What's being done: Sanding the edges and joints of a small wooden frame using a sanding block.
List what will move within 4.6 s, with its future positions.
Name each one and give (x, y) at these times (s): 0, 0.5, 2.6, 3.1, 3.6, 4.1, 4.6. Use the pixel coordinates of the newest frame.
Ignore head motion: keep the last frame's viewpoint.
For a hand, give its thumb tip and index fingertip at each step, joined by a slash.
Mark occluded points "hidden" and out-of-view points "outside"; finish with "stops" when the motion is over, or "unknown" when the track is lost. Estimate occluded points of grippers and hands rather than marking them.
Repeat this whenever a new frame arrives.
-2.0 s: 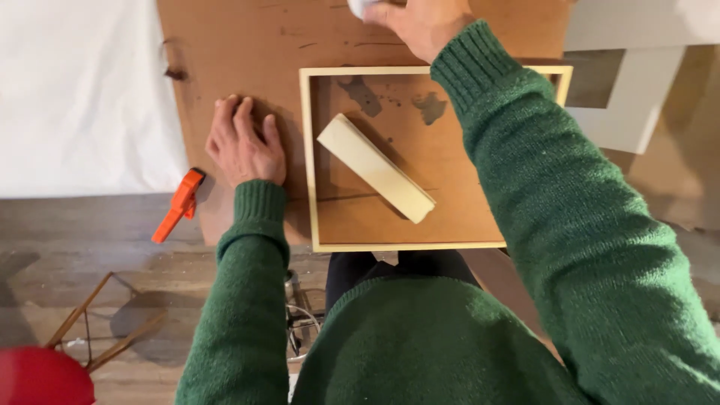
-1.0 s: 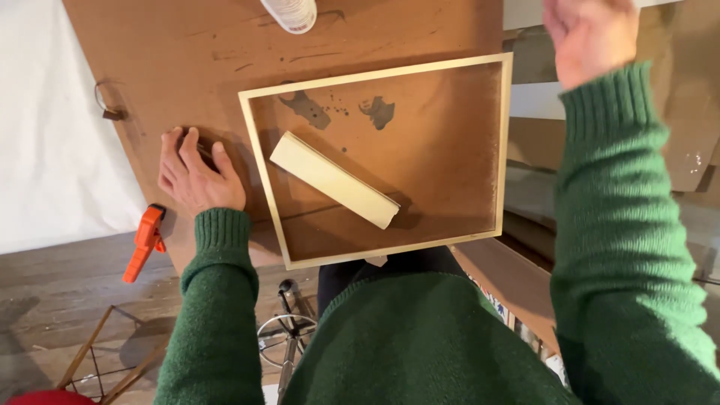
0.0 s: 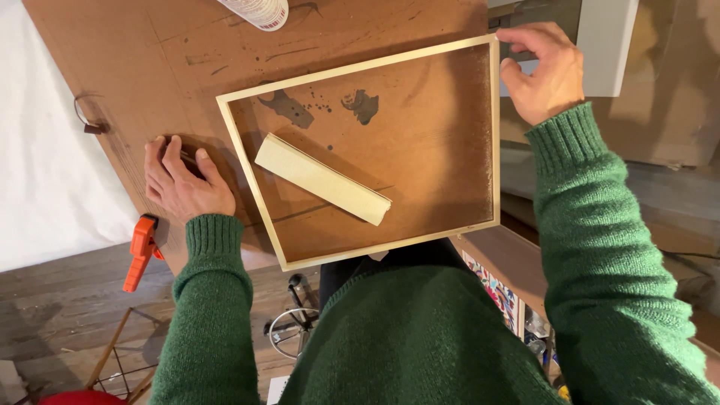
left hand: (202, 154)/(176, 139) (201, 152)/(176, 139) (416, 126)/(386, 65) (415, 129)/(387, 67) (413, 127)/(387, 66) (399, 100)/(369, 41) (290, 263)/(282, 141)
right hand: (515, 64)/(504, 38) (503, 61)/(527, 25) outside outside outside (614, 44)/(539, 54) (382, 261)/(330, 170)

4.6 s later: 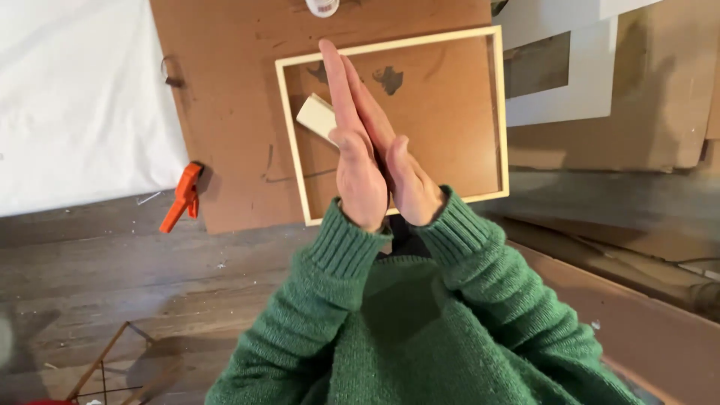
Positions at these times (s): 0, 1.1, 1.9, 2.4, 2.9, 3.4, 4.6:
cream sanding block: (326, 121) (326, 121) (334, 131) (480, 113) (496, 152) (497, 165) (488, 42)
left hand: (327, 135)/(325, 56) (145, 272)/(170, 221) (208, 235)/(215, 194) (288, 180)/(259, 156) (400, 141)/(375, 103) (389, 60)/(393, 36) (392, 56)/(395, 45)
right hand: (402, 143)/(359, 89) (396, 208)/(386, 203) (324, 155)/(325, 111) (489, 113)/(475, 88) (497, 143)/(499, 118) (495, 161)/(499, 136) (488, 61)/(499, 24)

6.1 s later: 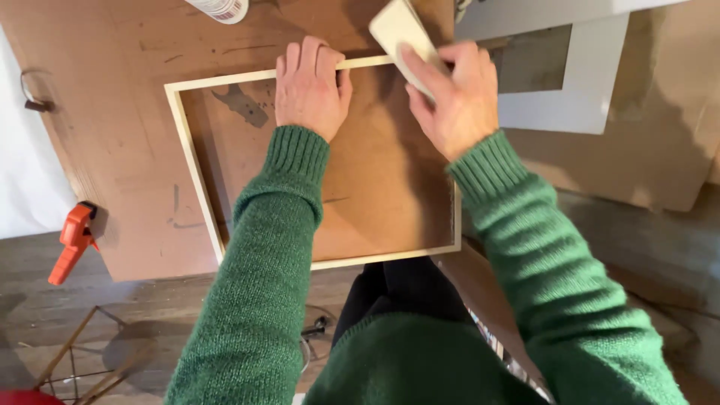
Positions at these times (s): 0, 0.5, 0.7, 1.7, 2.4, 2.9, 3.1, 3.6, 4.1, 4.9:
cream sanding block: (419, 62) (458, 49) (422, 56) (462, 12) (467, 32) (425, 33) outside (434, 33) outside (422, 46)
right hand: (424, 82)/(416, 44) (444, 72)/(439, 32) (421, 81)/(412, 40) (442, 59)/(439, 13) (451, 68)/(447, 25) (430, 59)/(424, 13) (447, 43)/outside (436, 53)/(429, 8) (430, 37)/outside (430, 64)/(419, 19)

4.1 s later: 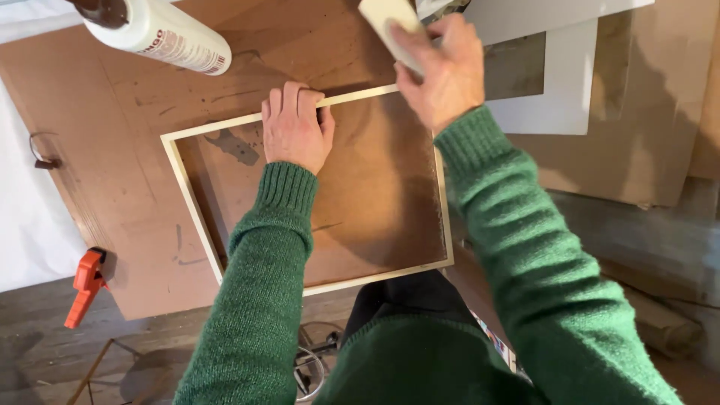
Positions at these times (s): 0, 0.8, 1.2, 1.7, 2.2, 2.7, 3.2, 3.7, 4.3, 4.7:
cream sanding block: (407, 42) (397, 86) (409, 94) (426, 51) (386, 103) (459, 229) (450, 175) (432, 83) (427, 107) (456, 264)
left hand: (324, 108)/(317, 99) (323, 107)/(316, 99) (325, 109)/(318, 101) (325, 108)/(317, 100) (324, 108)/(317, 101) (323, 107)/(316, 100) (324, 110)/(318, 101) (323, 112)/(318, 94) (400, 287)/(400, 224) (398, 282)/(391, 217)
right hand: (404, 78)/(394, 39) (407, 101)/(392, 65) (410, 107)/(397, 72) (410, 92)/(404, 54) (396, 120)/(384, 86) (450, 236)/(454, 210) (443, 200)/(448, 169) (423, 97)/(436, 60) (418, 81)/(435, 66) (442, 264)/(451, 243)

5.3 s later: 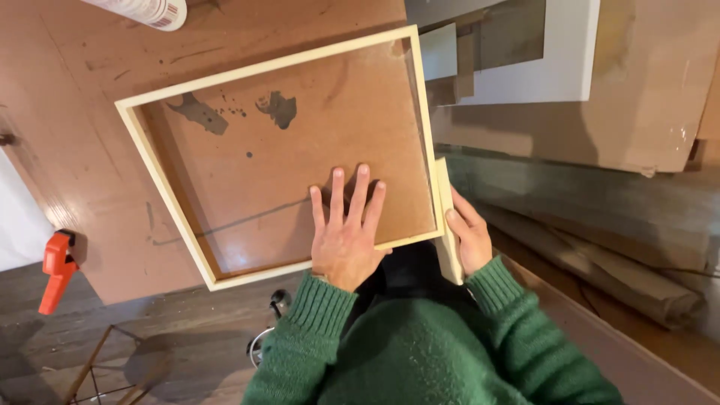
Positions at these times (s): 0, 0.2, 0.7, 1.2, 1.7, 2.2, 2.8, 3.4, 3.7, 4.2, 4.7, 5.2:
cream sanding block: (448, 220) (433, 96) (439, 67) (441, 108) (436, 98) (445, 222) (458, 229) (458, 222) (514, 195) (451, 261) (529, 132) (472, 120)
rectangular wooden frame: (297, 159) (297, 159) (297, 159) (297, 159) (297, 159) (297, 159) (297, 159) (297, 159) (297, 159) (285, 175) (385, 200) (348, 159)
left hand: (391, 252)/(380, 182) (390, 252)/(381, 184) (392, 252)/(384, 185) (391, 250)/(381, 181) (387, 250)/(375, 178) (383, 253)/(370, 180) (384, 253)/(368, 178) (382, 254)/(366, 179) (381, 261)/(364, 181) (167, 253)/(174, 238) (345, 330)/(356, 316) (375, 289)/(381, 270)
right hand: (445, 194)/(443, 163) (443, 99)/(436, 72) (443, 82)/(448, 45) (443, 117)/(449, 77) (429, 114)/(437, 82) (437, 240)/(434, 221) (454, 243)/(442, 227) (455, 241)/(442, 225) (499, 224)/(519, 198) (471, 254)/(448, 229) (559, 116)/(542, 89) (482, 92)/(475, 78)

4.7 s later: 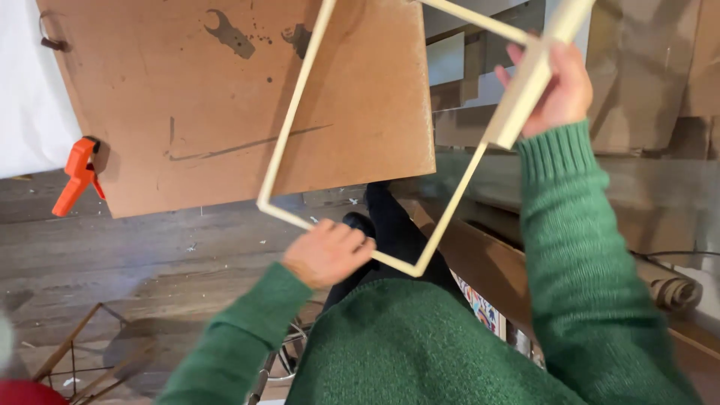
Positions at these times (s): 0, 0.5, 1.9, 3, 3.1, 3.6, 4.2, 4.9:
cream sanding block: (538, 70) (486, 57) (455, 49) (454, 169) (454, 161) (448, 100) (444, 68) (451, 155)
rectangular wooden frame: (403, 118) (371, 78) (340, 64) (334, 78) stops
left hand: (354, 252)/(366, 240) (385, 215)/(393, 197) (380, 192)/(376, 166) (383, 209)/(390, 185) (398, 208)/(396, 164) (407, 193)/(396, 118) (403, 191)/(394, 117) (399, 186)/(390, 109)
right hand: (566, 49)/(551, 30) (497, 27)/(490, 16) (455, 16)/(454, 3) (455, 166)/(460, 128) (455, 155)/(459, 117) (451, 99)/(457, 59) (445, 65)/(454, 29) (444, 161)/(452, 126)

